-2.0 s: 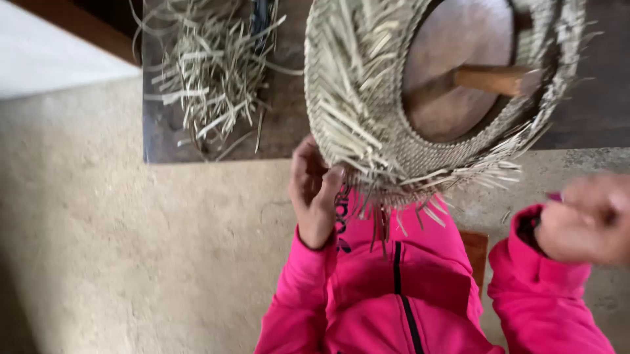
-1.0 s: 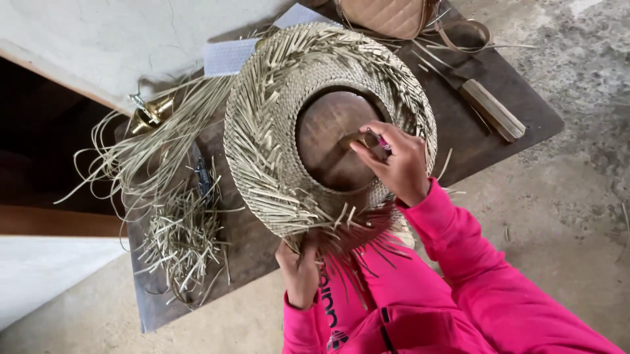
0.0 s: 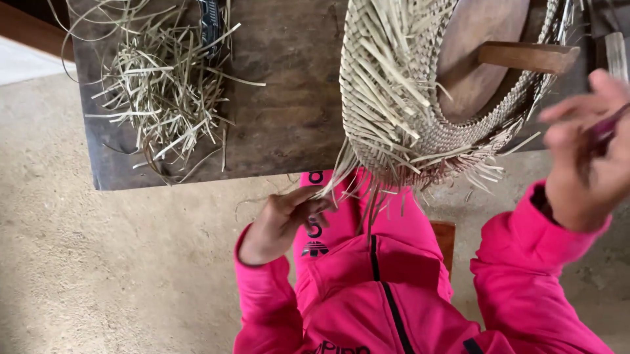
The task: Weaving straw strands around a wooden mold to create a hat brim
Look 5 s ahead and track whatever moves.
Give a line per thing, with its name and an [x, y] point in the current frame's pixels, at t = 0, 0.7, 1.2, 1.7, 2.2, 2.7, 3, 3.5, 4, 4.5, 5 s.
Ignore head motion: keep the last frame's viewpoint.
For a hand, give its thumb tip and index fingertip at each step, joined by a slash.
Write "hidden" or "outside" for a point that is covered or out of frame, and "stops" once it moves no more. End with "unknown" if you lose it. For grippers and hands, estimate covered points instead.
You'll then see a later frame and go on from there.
woven straw hat on wooden mold: [448, 69] [455, 77] [458, 67] [448, 66] [443, 67] [443, 73] [438, 76] [438, 82] [446, 82] stops
left hand: [312, 206]/[329, 192] [353, 154]/[355, 136] [361, 150]/[355, 137] [374, 153]/[372, 144] [376, 162]/[374, 154] [378, 170]/[375, 156] [364, 172]/[368, 162] [366, 171]/[369, 168] [373, 184]/[375, 176] [359, 205]/[373, 205] [361, 174]/[364, 175]
right hand: [562, 118]/[598, 79] [418, 172]/[384, 155] [416, 182]/[378, 149] [405, 160]/[385, 154] [398, 168]/[374, 166] [405, 173]/[379, 174] [405, 179]/[384, 171] [407, 175]/[386, 178] [394, 181]/[388, 178] [401, 181]/[394, 185] [400, 184]/[391, 184]

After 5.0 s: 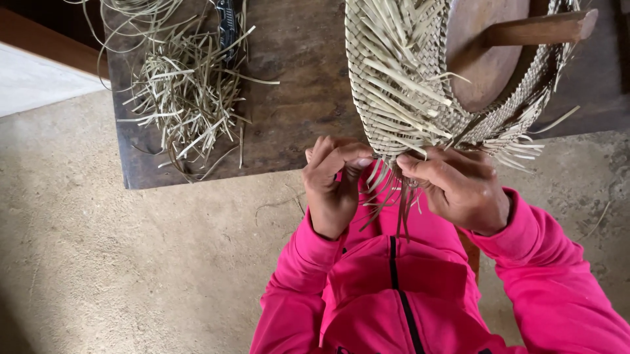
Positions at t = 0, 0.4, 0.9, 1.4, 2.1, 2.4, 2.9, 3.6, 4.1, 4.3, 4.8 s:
left hand: [367, 154]/[371, 156] [369, 151]/[373, 153] [373, 156]/[373, 157] [380, 162]/[368, 158] [377, 168]/[356, 144] [388, 160]/[332, 140] [381, 156]/[318, 153] [366, 150]/[315, 144] [381, 159]/[360, 135] [380, 158]/[360, 133] [386, 154]/[369, 139]
right hand: [408, 163]/[398, 164] [406, 164]/[397, 163] [405, 164]/[400, 165] [403, 170]/[394, 161] [412, 175]/[392, 161] [404, 177]/[383, 162] [436, 181]/[386, 151] [458, 175]/[442, 167] [418, 166]/[402, 169] stops

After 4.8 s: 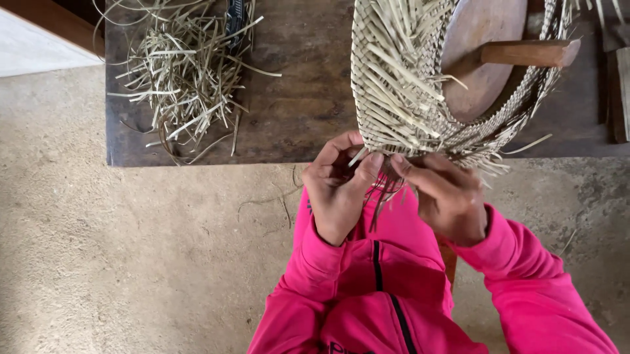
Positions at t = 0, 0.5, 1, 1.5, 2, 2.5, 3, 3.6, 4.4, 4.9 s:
woven straw hat on wooden mold: [455, 65] [446, 67] [449, 71] stops
left hand: [382, 154]/[367, 138] [385, 160]/[369, 142] [366, 161]/[367, 146] [373, 161]/[372, 152] [339, 167]/[355, 159] [356, 171]/[375, 170] [351, 203]/[365, 210] [357, 160]/[359, 161] [380, 160]/[364, 155] [359, 156]/[348, 145]
right hand: [412, 167]/[393, 167] [410, 160]/[379, 159] [430, 182]/[387, 161] [403, 161]/[386, 168] [400, 163]/[389, 166] [398, 166]/[391, 169] [398, 166]/[388, 168] [395, 164]/[380, 165] [383, 171]/[383, 165] [397, 169]/[371, 159]

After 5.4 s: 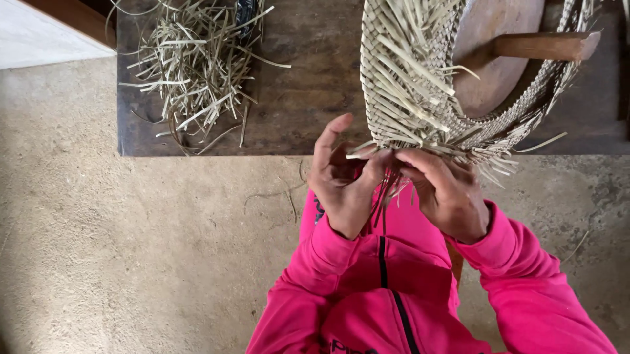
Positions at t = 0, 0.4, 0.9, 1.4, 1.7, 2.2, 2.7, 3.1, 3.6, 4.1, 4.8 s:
left hand: [388, 153]/[344, 118] [382, 150]/[337, 121] [370, 148]/[359, 127] [371, 155]/[364, 132] [379, 153]/[363, 127] [383, 150]/[373, 136] [386, 151]/[376, 133] [375, 157]/[369, 135] [384, 160]/[379, 146] [392, 162]/[387, 145] [372, 202]/[381, 201]
right hand: [399, 168]/[393, 152] [437, 171]/[412, 157] [426, 183]/[415, 178] [430, 167]/[401, 155] [429, 164]/[393, 153] [415, 152]/[398, 153] [419, 162]/[396, 158] [430, 185]/[393, 155] [405, 169]/[390, 168] [415, 162]/[401, 163] [403, 166]/[403, 166]

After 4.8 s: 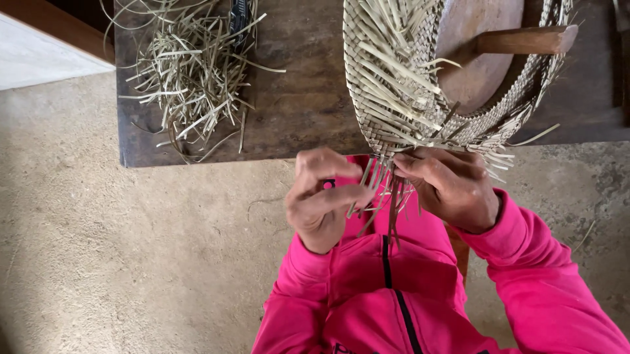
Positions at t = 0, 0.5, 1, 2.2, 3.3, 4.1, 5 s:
woven straw hat on wooden mold: [447, 59] [445, 61] [445, 61] [446, 64] [448, 65] [433, 67] [438, 68]
left hand: [365, 199]/[374, 198] [368, 155]/[370, 156] [380, 156]/[369, 158] [373, 153]/[312, 122] [388, 154]/[362, 129] [365, 163]/[356, 146] [373, 163]/[375, 155]
right hand: [395, 163]/[395, 163] [396, 165]/[391, 161] [397, 167]/[397, 165] [438, 185]/[399, 154] [410, 169]/[395, 172] [411, 173]/[382, 167] [397, 164]/[388, 168]

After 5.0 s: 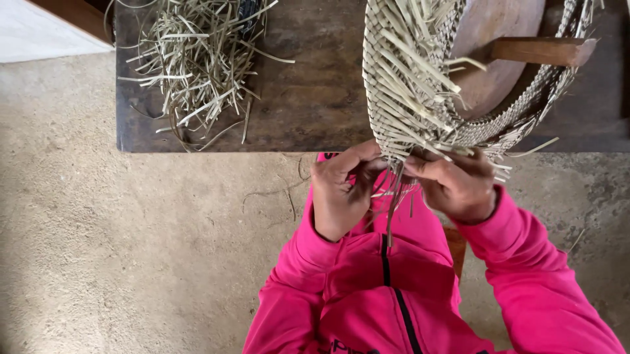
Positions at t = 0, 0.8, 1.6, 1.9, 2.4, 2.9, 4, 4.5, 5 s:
left hand: [391, 158]/[394, 150] [373, 178]/[373, 170] [370, 152]/[376, 157] [381, 160]/[378, 161] [378, 154]/[374, 147] [377, 157]/[368, 144] [376, 149]/[360, 121] [377, 147]/[374, 165] [385, 160]/[382, 161]
right hand: [413, 161]/[404, 165] [404, 166]/[397, 167] [409, 166]/[401, 165] [405, 164]/[398, 169] [404, 166]/[396, 152] [428, 170]/[394, 159] [482, 212]/[503, 227] [432, 171]/[413, 175] [438, 170]/[411, 173]

